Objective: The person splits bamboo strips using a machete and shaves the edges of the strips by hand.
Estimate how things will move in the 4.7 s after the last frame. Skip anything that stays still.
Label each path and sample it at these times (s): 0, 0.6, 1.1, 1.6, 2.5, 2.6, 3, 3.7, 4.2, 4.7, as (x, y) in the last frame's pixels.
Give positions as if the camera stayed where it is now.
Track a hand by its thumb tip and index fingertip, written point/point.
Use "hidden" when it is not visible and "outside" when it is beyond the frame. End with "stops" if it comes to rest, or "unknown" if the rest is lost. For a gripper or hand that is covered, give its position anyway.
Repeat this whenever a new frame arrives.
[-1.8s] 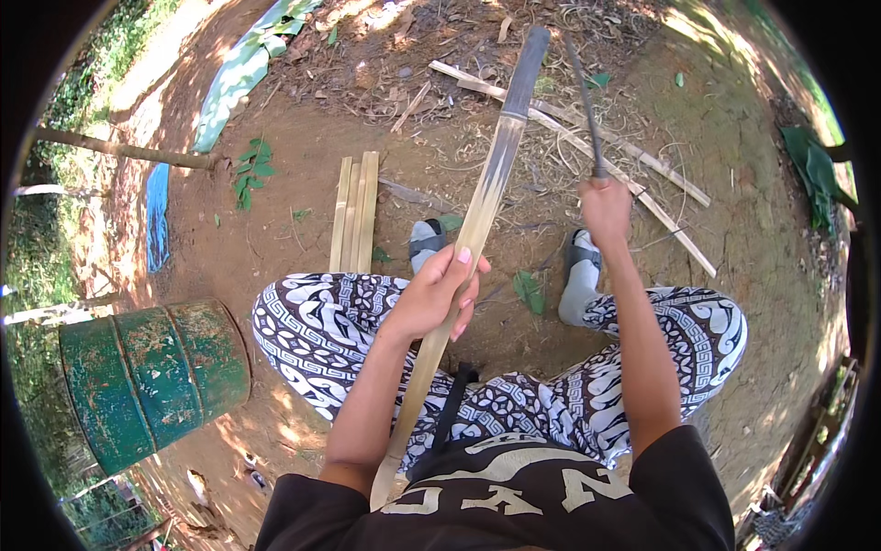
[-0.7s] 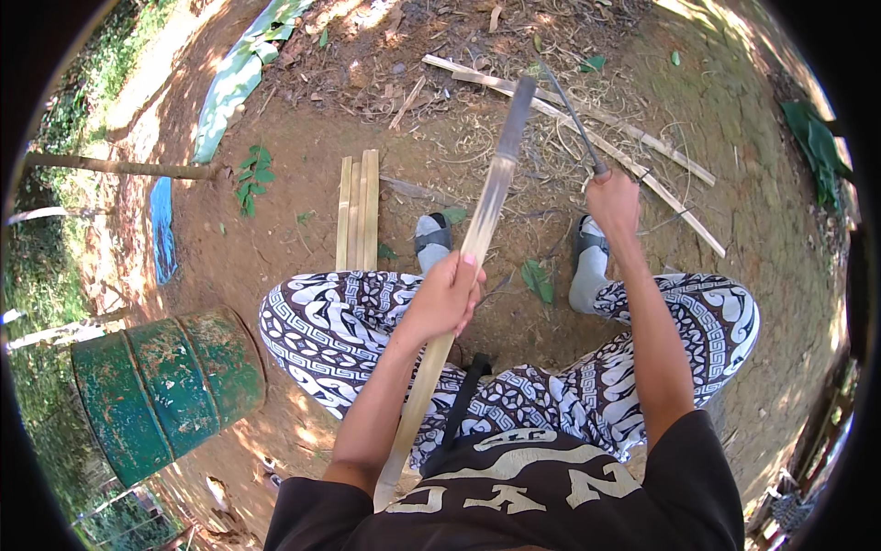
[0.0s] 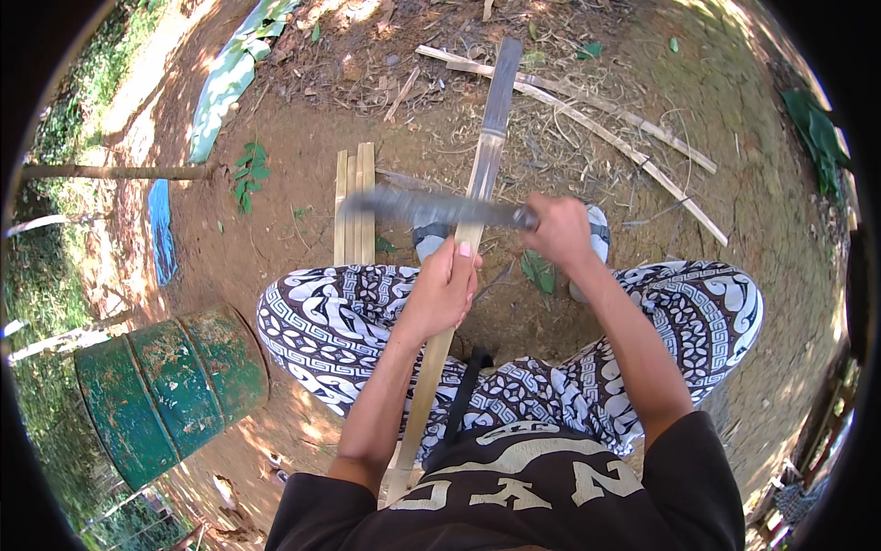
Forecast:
bamboo strip with dark end: (463, 253) (461, 238) (466, 252) (460, 231) (468, 277) (465, 268) (463, 244) (468, 264) (469, 246) (469, 273)
machete: (447, 209) (434, 213) (466, 186) (440, 194) (560, 117) (583, 101) (423, 207) (584, 125) (439, 188) (463, 199)
left hand: (470, 246)/(478, 266) (464, 229)/(478, 253) (472, 246)/(482, 266) (462, 226)/(477, 248) (473, 262)/(475, 277) (476, 251)/(480, 268) (470, 232)/(478, 248) (477, 248)/(483, 265) (478, 238)/(483, 249) (477, 249)/(472, 261)
right hand: (529, 219)/(537, 214) (529, 224)/(534, 216) (540, 208)/(546, 200) (529, 214)/(534, 211) (589, 166)/(593, 171) (602, 156)/(603, 164) (514, 223)/(519, 218) (591, 170)/(595, 178) (526, 217)/(530, 212) (535, 207)/(537, 195)

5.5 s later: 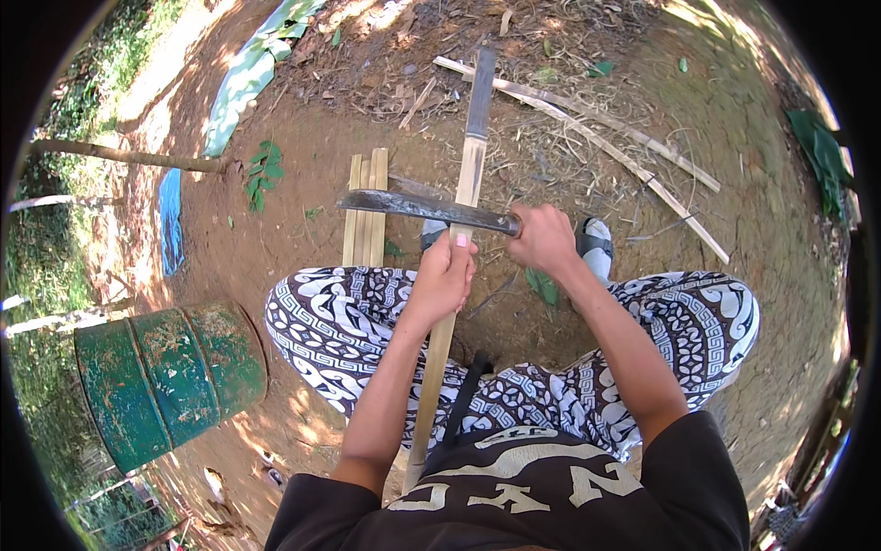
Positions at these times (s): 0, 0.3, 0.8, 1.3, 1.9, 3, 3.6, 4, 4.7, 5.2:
bamboo strip with dark end: (457, 251) (465, 259) (467, 244) (469, 244) (481, 248) (464, 256) (462, 252) (467, 261) (457, 254) (469, 274)
machete: (438, 209) (448, 220) (542, 138) (447, 215) (556, 143) (447, 217) (457, 195) (455, 218) (489, 148) (478, 183)
left hand: (465, 234)/(476, 253) (473, 243)/(479, 259) (474, 227)/(487, 244) (475, 235)/(486, 254) (484, 233)/(496, 255) (469, 230)/(483, 254) (466, 226)/(484, 251) (474, 236)/(487, 260) (463, 230)/(479, 251) (478, 247)/(483, 267)
right hand: (517, 234)/(522, 226) (520, 230)/(525, 222) (557, 185)/(563, 192) (527, 238)/(532, 229) (573, 181)/(576, 189) (529, 235)/(535, 228) (539, 222)/(545, 222) (530, 237)/(536, 227) (552, 200)/(552, 197) (551, 211)/(556, 205)

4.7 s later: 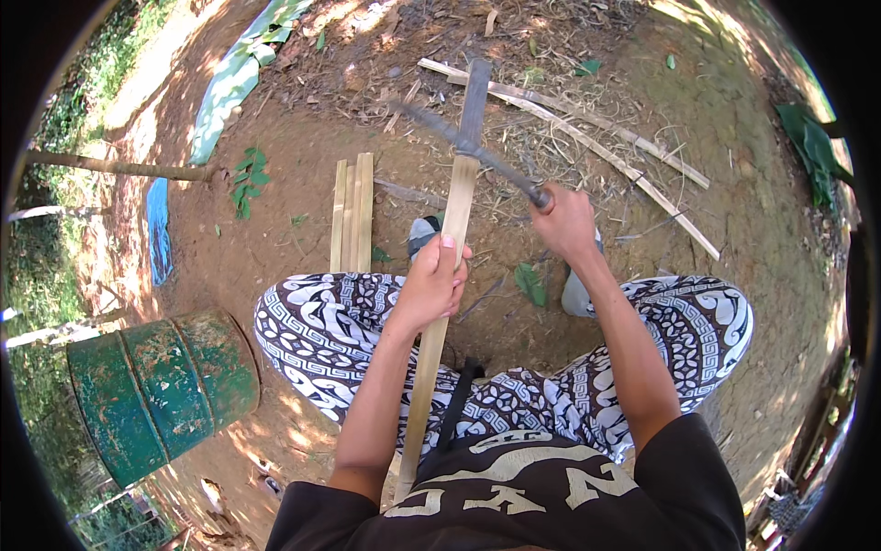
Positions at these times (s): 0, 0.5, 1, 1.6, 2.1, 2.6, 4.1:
bamboo strip with dark end: (446, 262) (458, 281) (451, 286) (472, 253) (493, 244) (459, 260) (454, 280)
machete: (476, 152) (466, 187) (506, 140) (485, 118) (490, 87) (421, 212) (456, 178)
left hand: (452, 237)/(468, 258) (467, 254)/(473, 273) (458, 262)/(469, 281) (459, 247)/(487, 270) (506, 199)/(530, 232) (464, 229)/(492, 262) (472, 235)/(480, 253)
right hand: (541, 203)/(542, 200) (540, 214)/(545, 208) (558, 191)/(562, 192) (550, 193)/(558, 195) (561, 180)/(571, 186) (532, 235)/(541, 229) (534, 188)/(538, 182)

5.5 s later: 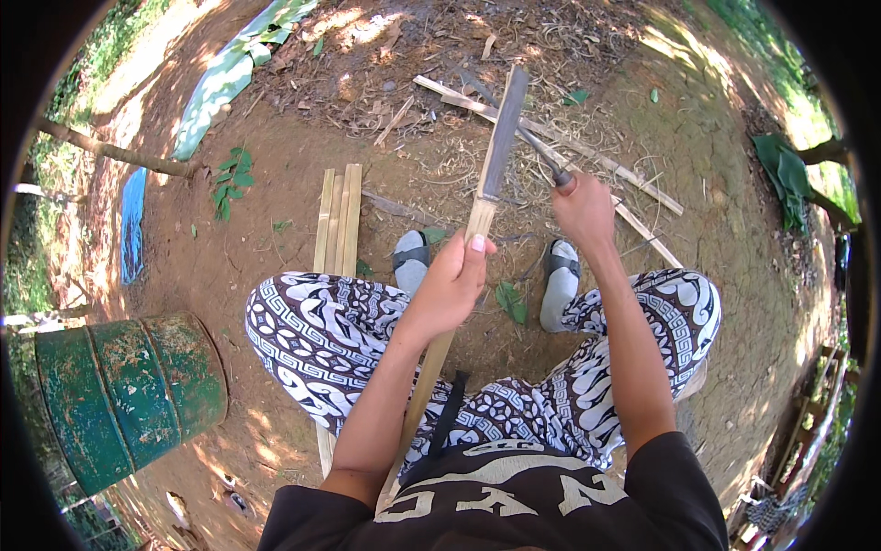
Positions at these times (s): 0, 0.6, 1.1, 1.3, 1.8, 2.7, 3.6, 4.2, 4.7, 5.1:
bamboo strip with dark end: (464, 270) (452, 264) (473, 276) (469, 290) (460, 272) (474, 268) (461, 277) (472, 274) (460, 267) (467, 266)
machete: (523, 132) (515, 152) (448, 202) (493, 153) (509, 125) (438, 207) (557, 131) (438, 216) (551, 109) (441, 201)
left hand: (482, 240)/(492, 254) (463, 232)/(471, 246) (485, 251)/(477, 262) (490, 256)/(479, 269) (471, 234)/(489, 258) (484, 241)/(498, 265) (475, 238)/(488, 259) (485, 252)/(491, 262) (475, 238)/(491, 257) (480, 239)/(493, 249)
right hand: (565, 183)/(568, 190) (541, 203)/(545, 207) (532, 216)/(539, 209) (564, 184)/(570, 183) (559, 188)/(563, 193) (532, 233)/(534, 230) (572, 182)/(570, 187) (524, 232)/(528, 226) (570, 185)/(577, 198) (532, 230)/(538, 229)

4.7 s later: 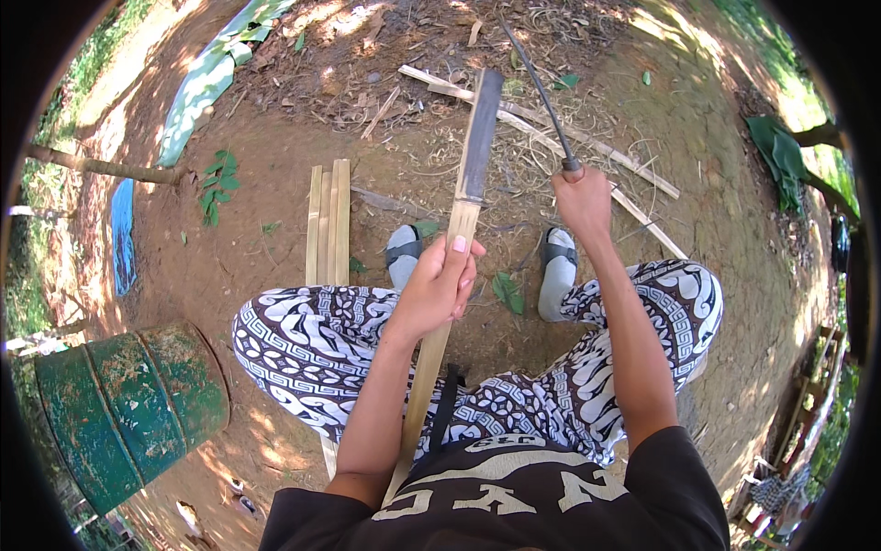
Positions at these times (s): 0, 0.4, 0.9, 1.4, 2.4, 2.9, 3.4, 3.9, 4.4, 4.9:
bamboo strip with dark end: (453, 267) (460, 266) (463, 279) (444, 273) (461, 265) (452, 273) (437, 255) (451, 255) (454, 265) (448, 275)
machete: (542, 96) (430, 197) (447, 210) (540, 109) (438, 199) (440, 209) (528, 144) (418, 195) (418, 210) (565, 93)
left hand: (467, 238)/(485, 255) (472, 238)/(487, 246) (476, 248)/(480, 257) (458, 232)/(474, 246) (469, 238)/(484, 259) (467, 233)/(479, 252) (443, 220)/(464, 236) (462, 229)/(476, 243) (468, 242)/(475, 255) (460, 244)/(475, 260)
right hand: (565, 175)/(572, 188) (527, 224)/(532, 223) (521, 226)/(526, 214) (565, 170)/(563, 175) (528, 234)/(532, 234) (519, 214)/(523, 203) (543, 181)/(548, 188) (514, 217)/(522, 216) (513, 225)/(515, 221) (568, 158)/(574, 158)

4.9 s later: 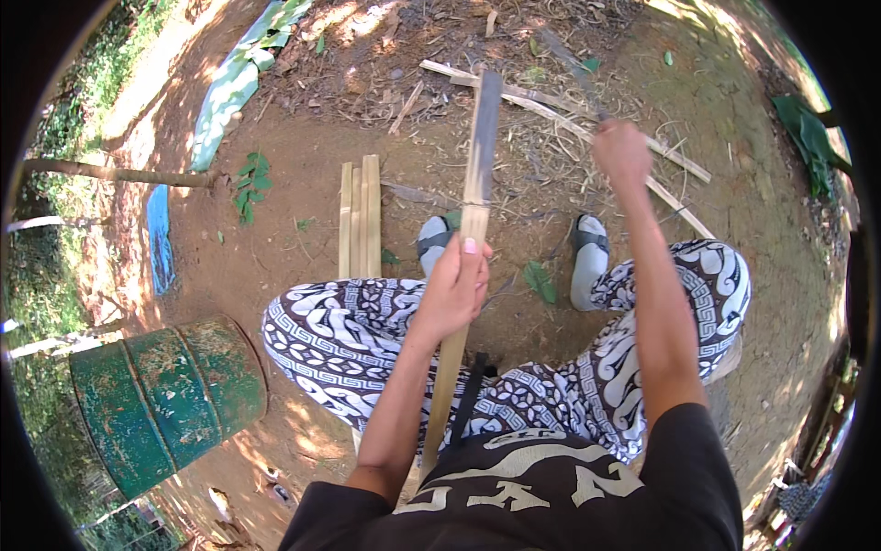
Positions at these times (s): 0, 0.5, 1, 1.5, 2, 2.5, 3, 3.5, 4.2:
bamboo strip with dark end: (467, 267) (466, 249) (474, 249) (469, 268) (460, 246) (466, 249) (476, 272) (470, 244) (476, 268)
machete: (578, 77) (440, 184) (445, 197) (472, 168) (464, 140) (446, 196) (646, 100) (440, 185) (473, 197)
left hand: (477, 236)/(494, 251) (466, 217)/(492, 236) (477, 227)/(497, 252) (477, 232)/(491, 254) (462, 214)/(485, 239) (468, 224)/(490, 250) (477, 247)/(495, 271) (475, 217)/(495, 238) (488, 235)/(500, 249)
right hand: (588, 144)/(594, 143) (540, 204)/(544, 205) (545, 217)/(553, 213) (559, 172)/(565, 170) (545, 190)/(555, 194) (539, 215)/(544, 211) (630, 136)/(633, 143) (549, 201)/(552, 201) (539, 205)/(546, 195)

